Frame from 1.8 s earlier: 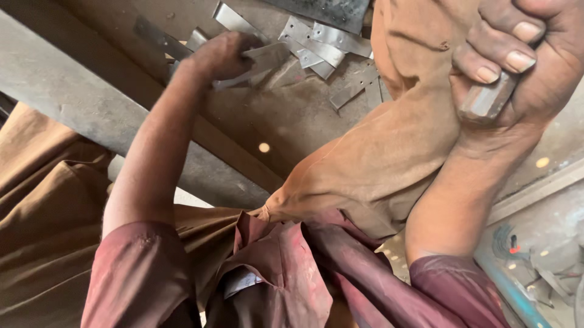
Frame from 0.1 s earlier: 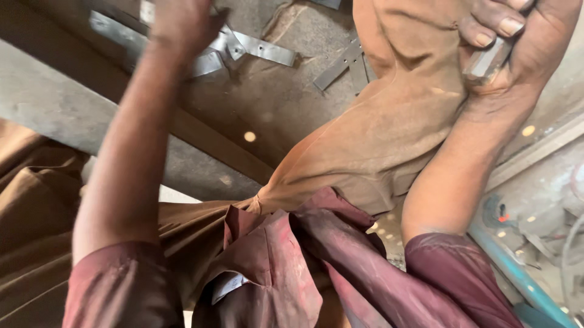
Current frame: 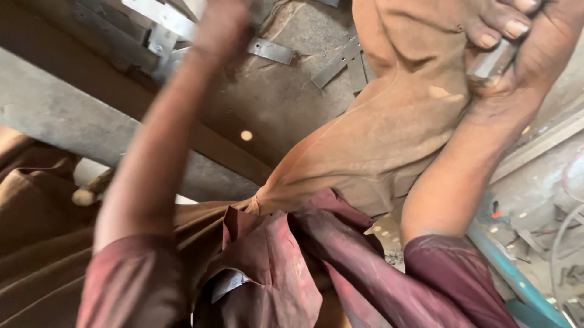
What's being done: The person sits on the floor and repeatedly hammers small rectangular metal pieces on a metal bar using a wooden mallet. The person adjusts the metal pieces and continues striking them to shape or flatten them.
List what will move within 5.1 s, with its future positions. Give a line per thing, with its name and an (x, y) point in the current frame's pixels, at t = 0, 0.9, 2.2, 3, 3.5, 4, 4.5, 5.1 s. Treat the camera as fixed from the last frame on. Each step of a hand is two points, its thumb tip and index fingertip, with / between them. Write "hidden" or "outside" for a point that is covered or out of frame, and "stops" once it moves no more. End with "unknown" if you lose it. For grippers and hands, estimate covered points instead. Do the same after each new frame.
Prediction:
wooden mallet: (493, 58) (512, 120) (516, 139) (200, 114) (58, 67) (404, 13) outside outside
narrow metal strip: hidden hidden hidden (512, 177) (512, 177) (512, 177) (561, 144) (236, 8)
large dark metal sheet: (328, 2) (328, 2) (281, 12) (338, 15) stops
dull drilled metal strip: (334, 66) (354, 67) (253, 81) hidden hidden hidden hidden hidden
left hand: (249, 26)/(245, 23) (354, 100)/(365, 89) (234, 34)/(236, 7) (290, 80)/(281, 58) (135, 77)/(124, 61) (120, 86)/(115, 76) (88, 59)/(84, 45) (264, 103)/(258, 33)
right hand: outside/(551, 11) (571, 27)/(573, 71) (582, 23)/(581, 75) outside/(166, 3) (68, 27)/(80, 24) (387, 17)/(395, 2) (422, 47)/(429, 45) outside

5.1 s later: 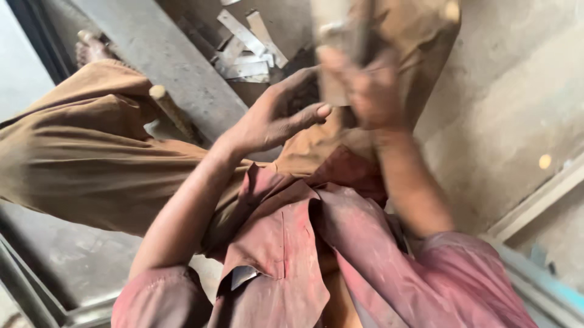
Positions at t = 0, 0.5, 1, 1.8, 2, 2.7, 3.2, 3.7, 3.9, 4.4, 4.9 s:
wooden mallet: (361, 27) (320, 42) (228, 39) stops
ball-peen hammer with yellow handle: (175, 114) (175, 114) (200, 110) (220, 63) outside (170, 44) (179, 74) (184, 65) (175, 61) (194, 68) (204, 62)
narrow metal strip: (331, 55) (146, 74) (131, 83) (100, 104) (89, 111) (68, 112) (63, 116) (67, 119) (66, 119) (51, 124) (45, 119)
left hand: (321, 108)/(324, 76) (151, 82)/(158, 94) (98, 81)/(111, 87) (176, 95)/(183, 102) (190, 91)/(196, 97) (188, 91)/(194, 97) (184, 95)/(188, 99) (195, 93)/(199, 97) (198, 97)/(203, 102) (205, 105)/(210, 106) (191, 101)/(197, 106)
right hand: (327, 45)/(335, 25) (315, 63)/(323, 76) (211, 138)/(199, 130) (275, 110)/(290, 104) (241, 86)/(249, 77) (203, 69)/(213, 55) (223, 84)/(234, 73) (237, 85)/(247, 78) (236, 92)/(244, 81) (239, 80)/(254, 74) (243, 74)/(257, 67)

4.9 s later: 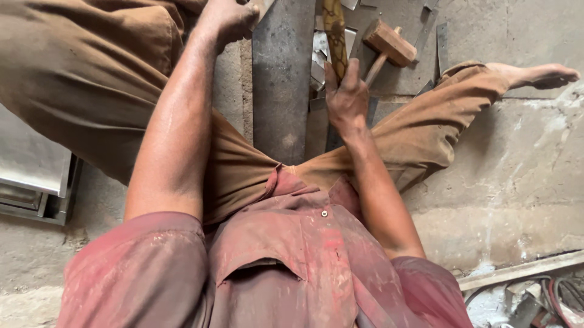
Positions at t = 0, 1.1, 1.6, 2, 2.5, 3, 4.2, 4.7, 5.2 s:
wooden mallet: (384, 54) (384, 54) (384, 54) (384, 54) (384, 54) (384, 54) (384, 54) (384, 54) (413, 85)
ball-peen hammer with yellow handle: (335, 32) (356, 34) (350, 33) (326, 33) (338, 32) (363, 30) (451, 66) (444, 109) (452, 117)
narrow metal strip: (262, 9) (272, 17) (268, 25) (273, 23) (275, 25) (279, 20) (287, 18) (306, 1) (331, 21)
left hand: (250, 11)/(250, 22) (270, 20)/(250, 14) (267, 23)/(249, 31) (269, 23)/(253, 33) (272, 24)/(257, 25) (279, 25)/(264, 17) outside (302, 7)/outside (310, 27)/(324, 16)
right hand: (332, 58)/(342, 61) (331, 71)/(348, 48) (333, 86)/(352, 60) (324, 94)/(339, 71) (332, 84)/(348, 60) (335, 79)/(347, 58) (361, 93)/(368, 84) (364, 120)/(382, 118) (338, 112)/(353, 110)

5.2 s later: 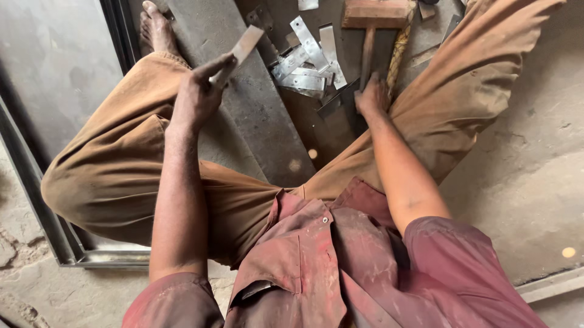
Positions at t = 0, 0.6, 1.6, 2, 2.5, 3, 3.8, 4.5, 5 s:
wooden mallet: (371, 31) (371, 35) (470, 42) (406, 41) (292, 23) (257, 178) (264, 178) stops
narrow metal strip: (237, 55) (227, 54) (218, 50) (219, 42) (216, 37) (228, 38) hidden hidden hidden
wide rectangular metal plate: (308, 4) (308, 4) (308, 4) (308, 4) (308, 4) (308, 4) (308, 4) outside (285, 109)
left hand: (224, 78)/(229, 57) (223, 65)/(183, 47) (217, 59)/(175, 40) (218, 55)/(167, 31) (215, 46)/(170, 22) (216, 46)/(219, 48) (259, 81)/(253, 79) (253, 38)/(250, 26) (242, 52)/(228, 29)
right hand: (356, 92)/(373, 77) (354, 84)/(358, 94) (522, 21)/(477, 34) (362, 72)/(360, 95) (285, 80)/(306, 78) (290, 223)/(288, 177) (302, 30)/(312, 20) (273, 29)/(271, 30) (294, 122)/(303, 103)

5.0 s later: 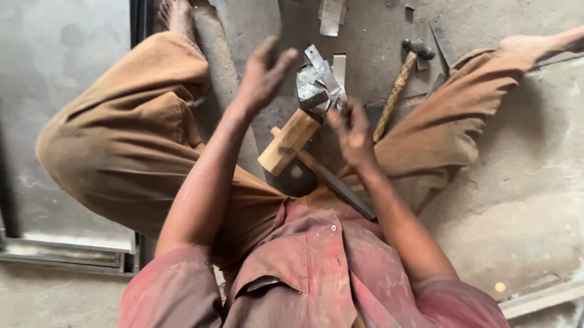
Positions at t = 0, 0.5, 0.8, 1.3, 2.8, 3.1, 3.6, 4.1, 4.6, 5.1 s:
wooden mallet: (303, 155) (303, 155) (303, 155) (303, 155) (261, 46) (277, 98) (298, 99) (361, 98) (445, 84) (391, 78)
wide rectangular metal plate: (336, 97) (312, 82) (309, 83) (315, 71) (239, 66) (243, 62) (250, 62) (243, 68) (249, 66) (244, 67)
left hand: (294, 53)/(281, 35) (307, 133)/(334, 103) (313, 143)/(319, 121) (327, 139)/(335, 93) (234, 66)/(220, 72) (232, 57)/(220, 56) (243, 74)/(229, 75) (237, 68)/(183, 37) (250, 69)/(211, 61) (250, 66)/(214, 57)
right hand: (329, 114)/(333, 104) (334, 91)/(331, 74) (322, 103)/(321, 78) (322, 74)/(323, 45) (270, 78)/(278, 41) (297, 135)/(299, 107) (310, 153)/(319, 136) (337, 153)/(343, 149) (391, 126)/(398, 121) (363, 106)/(366, 114)

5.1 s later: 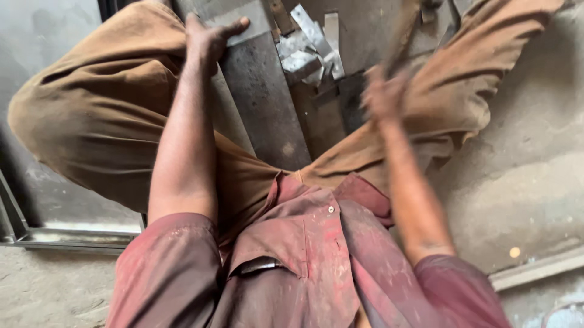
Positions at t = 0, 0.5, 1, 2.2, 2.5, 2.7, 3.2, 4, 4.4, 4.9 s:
wooden mallet: (403, 32) (376, 30) (362, 35) (280, 26) (462, 33) (267, 41) (269, 38) (378, 95) (422, 75) (281, 23)
wide rectangular metal plate: (239, 24) (239, 28) (241, 30) (230, 24) (235, 28) (234, 35) (235, 32) (238, 28) (242, 28) (239, 23)
left hand: (244, 21)/(205, 13) (244, 20)/(207, 10) (244, 31)/(197, 8) (226, 17)/(214, 14) (224, 24)/(216, 24) (224, 28)/(220, 28) (225, 32)/(225, 34) (222, 27)/(224, 30) (226, 24)/(221, 25) (224, 24)/(220, 25)
right hand: (371, 66)/(374, 76) (346, 85)/(351, 93) (338, 99)/(346, 102) (268, 91)/(278, 95) (365, 57)/(353, 64) (265, 88)/(274, 95) (293, 80)/(304, 43) (275, 83)/(288, 75) (292, 72)/(301, 61) (287, 50)/(296, 38)

